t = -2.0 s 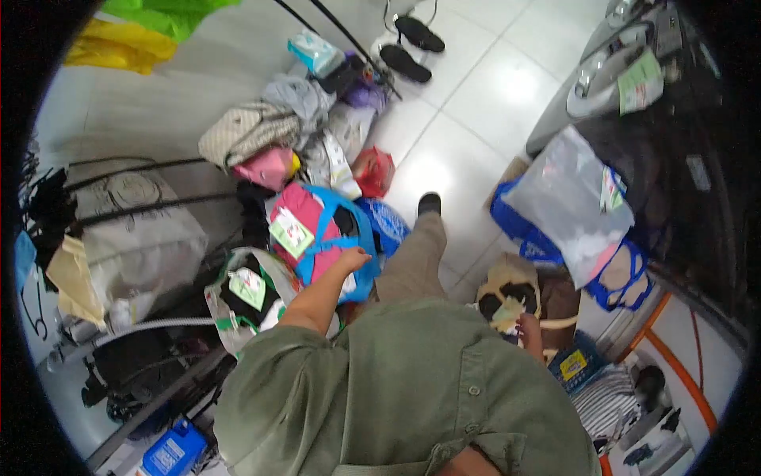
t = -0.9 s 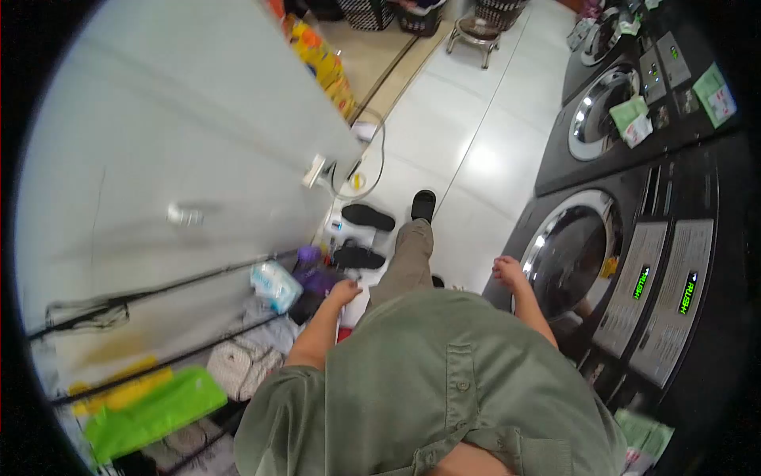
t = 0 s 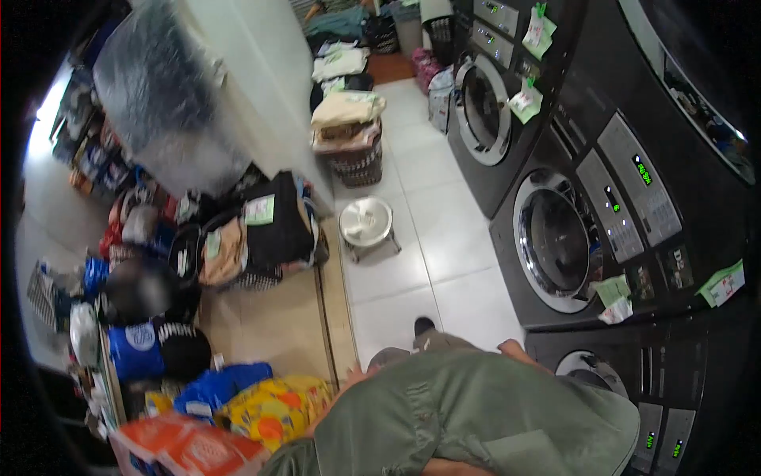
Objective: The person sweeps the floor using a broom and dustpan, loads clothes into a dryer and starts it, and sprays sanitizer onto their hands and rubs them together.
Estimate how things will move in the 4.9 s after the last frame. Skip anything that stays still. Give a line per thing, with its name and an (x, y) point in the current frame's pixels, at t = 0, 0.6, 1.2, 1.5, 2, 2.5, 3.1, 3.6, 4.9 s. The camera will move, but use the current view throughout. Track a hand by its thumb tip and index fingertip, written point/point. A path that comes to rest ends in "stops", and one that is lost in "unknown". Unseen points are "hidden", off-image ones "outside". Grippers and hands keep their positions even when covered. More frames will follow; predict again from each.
green and white ticket on metal clip: (722, 283) (722, 283) (722, 283) (722, 283) (722, 283) (722, 283) (722, 283) (727, 275) (730, 255)
green and white paper ticket: (614, 299) (614, 299) (614, 299) (614, 299) (614, 299) (614, 299) (626, 314) (616, 304) (614, 306)
left hand: (373, 367)/(368, 359) (347, 241)/(346, 244) (346, 235)/(345, 240) (354, 239)/(353, 245) (357, 228)/(353, 238) (462, 236)/(472, 234) (635, 309)/(647, 308) (691, 258)/(705, 259) (683, 249)/(704, 248)
right hand: (491, 353)/(494, 351) (397, 297)/(399, 301) (372, 276)/(373, 286) (372, 288)/(369, 298) (366, 329)/(373, 340) (414, 334)/(419, 340) (558, 359)/(558, 359) (658, 305)/(659, 302) unknown

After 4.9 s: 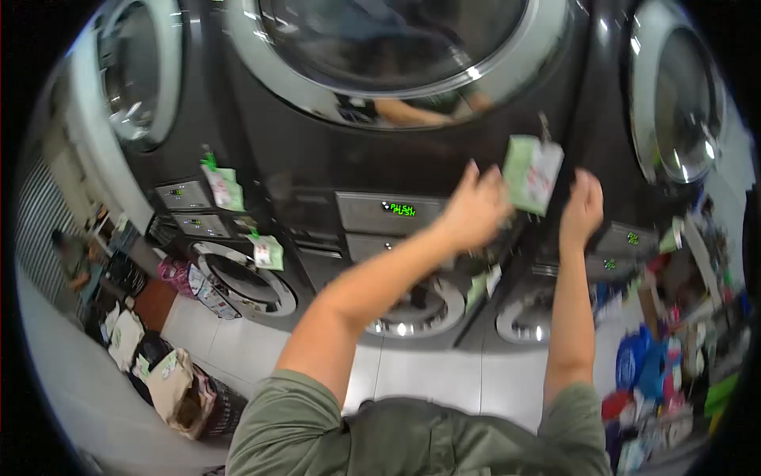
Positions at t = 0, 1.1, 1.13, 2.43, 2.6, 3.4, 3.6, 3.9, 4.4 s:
left hand: (492, 228)/(507, 204) (243, 381)/(239, 372) (244, 381)/(240, 372) (250, 382)/(248, 374) (252, 379)/(250, 371) (268, 372)/(266, 364) (278, 367)/(276, 358) (280, 365)/(279, 357) (269, 365)/(267, 356)
right hand: (582, 177)/(577, 176) (334, 321)/(340, 315) (333, 333)/(339, 326) (400, 132)/(415, 137) (434, 194)/(447, 197) (424, 231)/(439, 236) (399, 181)/(416, 189) (426, 170)/(440, 178) (320, 99)/(340, 95)

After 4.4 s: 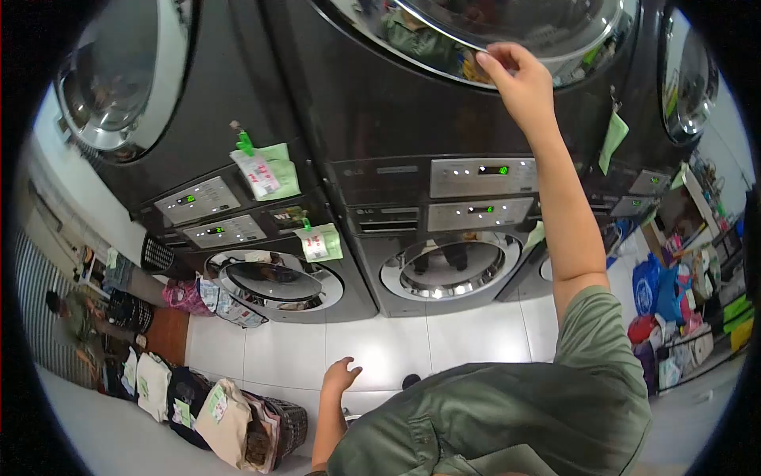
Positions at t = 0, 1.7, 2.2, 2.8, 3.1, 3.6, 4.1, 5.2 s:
round dryer door with chrome rim: (499, 24) hidden (491, 21) (702, 83) (624, 47) stops
beige garment: hidden hidden hidden (428, 8) (428, 8) outside outside outside

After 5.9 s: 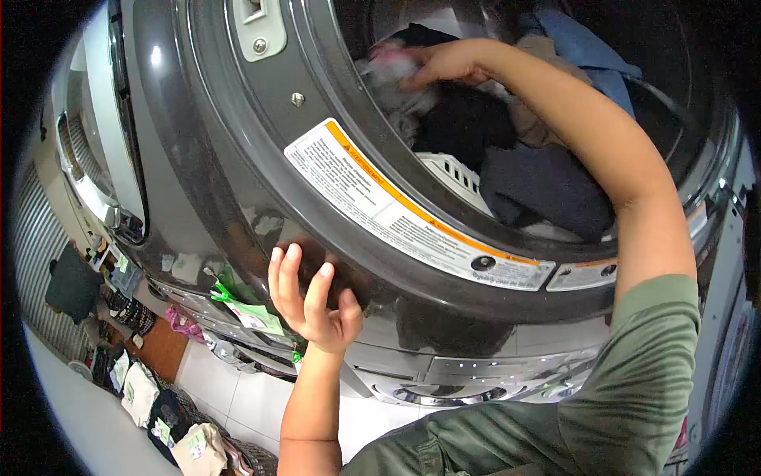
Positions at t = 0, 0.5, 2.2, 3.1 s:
round dryer door with chrome rim: (728, 309) hidden hidden (472, 218)
gray garment with red trim: (394, 81) (521, 138) hidden hidden
left hand: (341, 288)/(325, 264) (573, 288)/(575, 245) unknown

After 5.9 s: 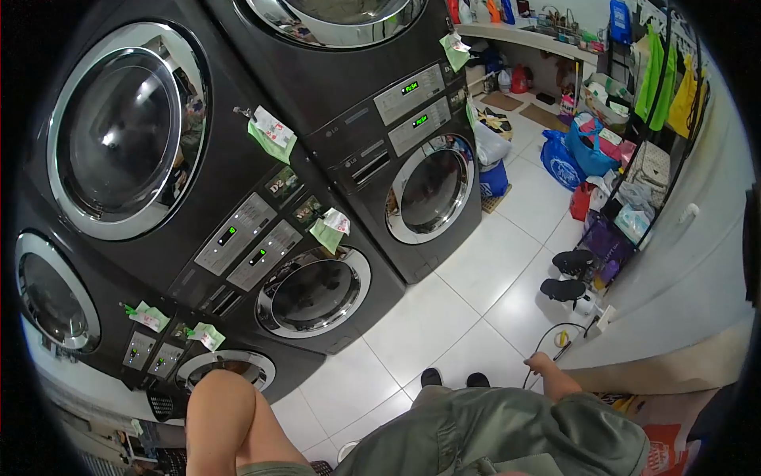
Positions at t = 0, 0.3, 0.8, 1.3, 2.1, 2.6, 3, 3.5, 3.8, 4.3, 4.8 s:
black plastic laundry basket: hidden hidden hidden hidden (167, 400) (167, 400) (167, 400) (167, 400) (167, 400) (171, 411) (192, 435)
left hand: outside (258, 351)/(243, 335) (326, 198)/(324, 196) (354, 97)/(385, 87) (336, 395)/(335, 399) (273, 436)/(277, 441) (223, 442)/(227, 448) (198, 467)/(202, 472) (201, 472)/outside (197, 472)/outside (185, 463)/(200, 466)
right hand: (525, 363)/(531, 369) (503, 355)/(512, 362) (498, 291)/(503, 294) (523, 202)/(528, 205) (385, 284)/(389, 282) (300, 347)/(304, 344) (217, 398)/(220, 397) (176, 412)/(180, 412) (172, 403)/(178, 404) (169, 411)/(170, 411) (181, 427)/(183, 427)

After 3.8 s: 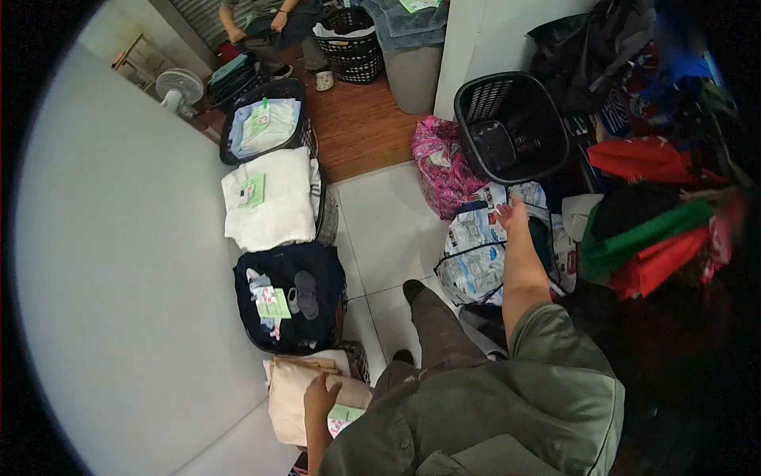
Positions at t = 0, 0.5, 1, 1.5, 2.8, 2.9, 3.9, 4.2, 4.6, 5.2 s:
black plastic laundry basket: (511, 129) (485, 147) (434, 345) (440, 455) outside outside hidden hidden hidden hidden
left hand: (339, 385)/(326, 373) (333, 374)/(321, 363) (357, 431)/(355, 405) outside outside outside outside outside outside outside
right hand: (510, 193)/(505, 197) (497, 191)/(494, 188) (458, 416)/(455, 413) outside outside outside outside outside outside outside

